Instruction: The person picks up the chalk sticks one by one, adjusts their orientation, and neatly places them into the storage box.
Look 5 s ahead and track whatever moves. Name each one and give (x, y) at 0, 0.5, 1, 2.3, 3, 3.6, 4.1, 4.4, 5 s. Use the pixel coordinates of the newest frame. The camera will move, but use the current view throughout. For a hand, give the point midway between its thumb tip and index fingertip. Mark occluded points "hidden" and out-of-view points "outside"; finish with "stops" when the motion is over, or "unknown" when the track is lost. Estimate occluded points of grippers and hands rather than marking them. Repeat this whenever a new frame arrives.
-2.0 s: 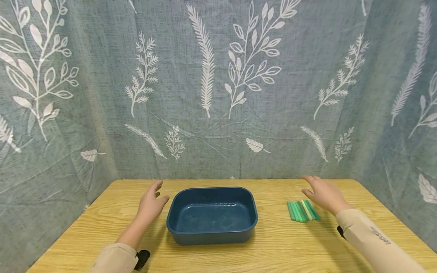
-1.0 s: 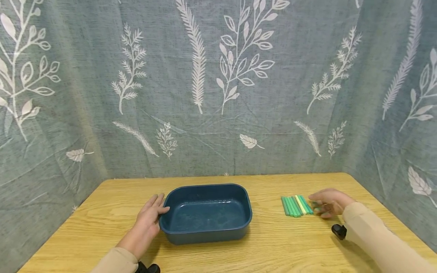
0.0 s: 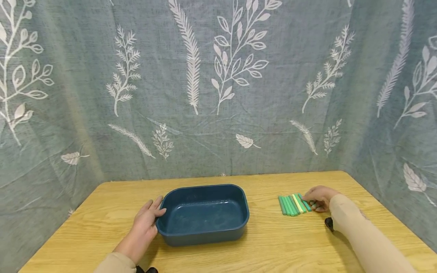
teal-green chalk stick: (305, 202) (307, 202) (308, 200) (295, 190) (273, 188) (257, 185) (242, 181) (235, 180) (213, 182)
right hand: (292, 197) (294, 197) (296, 195) (281, 187) (260, 184) (245, 180) (232, 177) (225, 177) (205, 178)

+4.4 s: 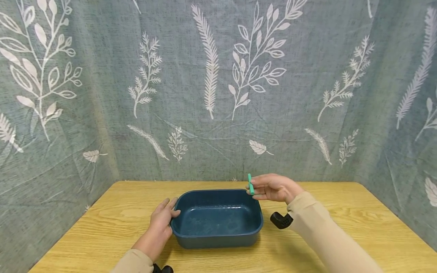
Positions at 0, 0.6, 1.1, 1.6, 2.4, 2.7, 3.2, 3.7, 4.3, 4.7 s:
teal-green chalk stick: (251, 184) (229, 186) (216, 196) (206, 208) (199, 219) (194, 219) (188, 223) stops
right hand: (239, 181) (219, 182) (207, 192) (198, 205) (191, 215) (188, 215) (197, 206) (216, 195) (234, 195) (240, 195)

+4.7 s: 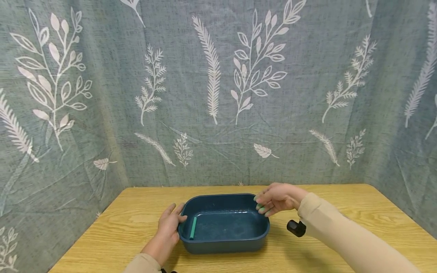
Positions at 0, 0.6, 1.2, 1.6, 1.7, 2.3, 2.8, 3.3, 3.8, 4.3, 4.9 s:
right hand: (246, 198) (257, 203) (275, 205) (292, 204) (297, 204) (308, 209) (315, 209) stops

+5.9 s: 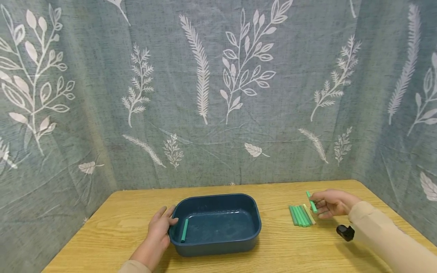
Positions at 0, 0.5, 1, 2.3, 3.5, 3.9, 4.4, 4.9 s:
light green chalk stick: (311, 202) (302, 201) (293, 201) (256, 197) (211, 203) (205, 213) (197, 221) (189, 229)
right hand: (299, 199) (289, 198) (281, 197) (244, 193) (202, 199) (196, 211) (189, 218) (190, 214)

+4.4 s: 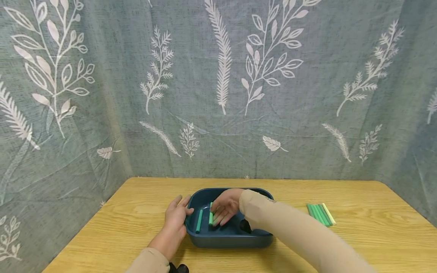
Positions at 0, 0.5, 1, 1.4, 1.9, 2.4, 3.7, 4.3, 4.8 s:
light green chalk stick: (212, 214) (203, 221) stops
right hand: (203, 210) (205, 206) (223, 189) (239, 189) (255, 194) (270, 195) (312, 198) (320, 202) (320, 203)

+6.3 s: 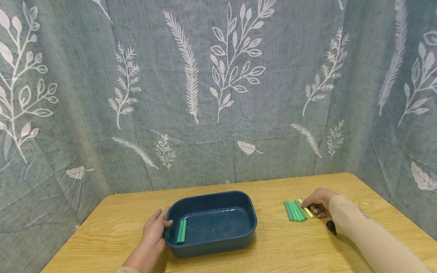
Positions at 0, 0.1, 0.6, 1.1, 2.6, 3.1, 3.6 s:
yellow chalk stick: (306, 209) (306, 209) (310, 205) (308, 202) (286, 197) (270, 199) (256, 197)
right hand: (293, 203) (294, 203) (297, 201) (296, 197) (272, 192) (258, 193) (245, 193)

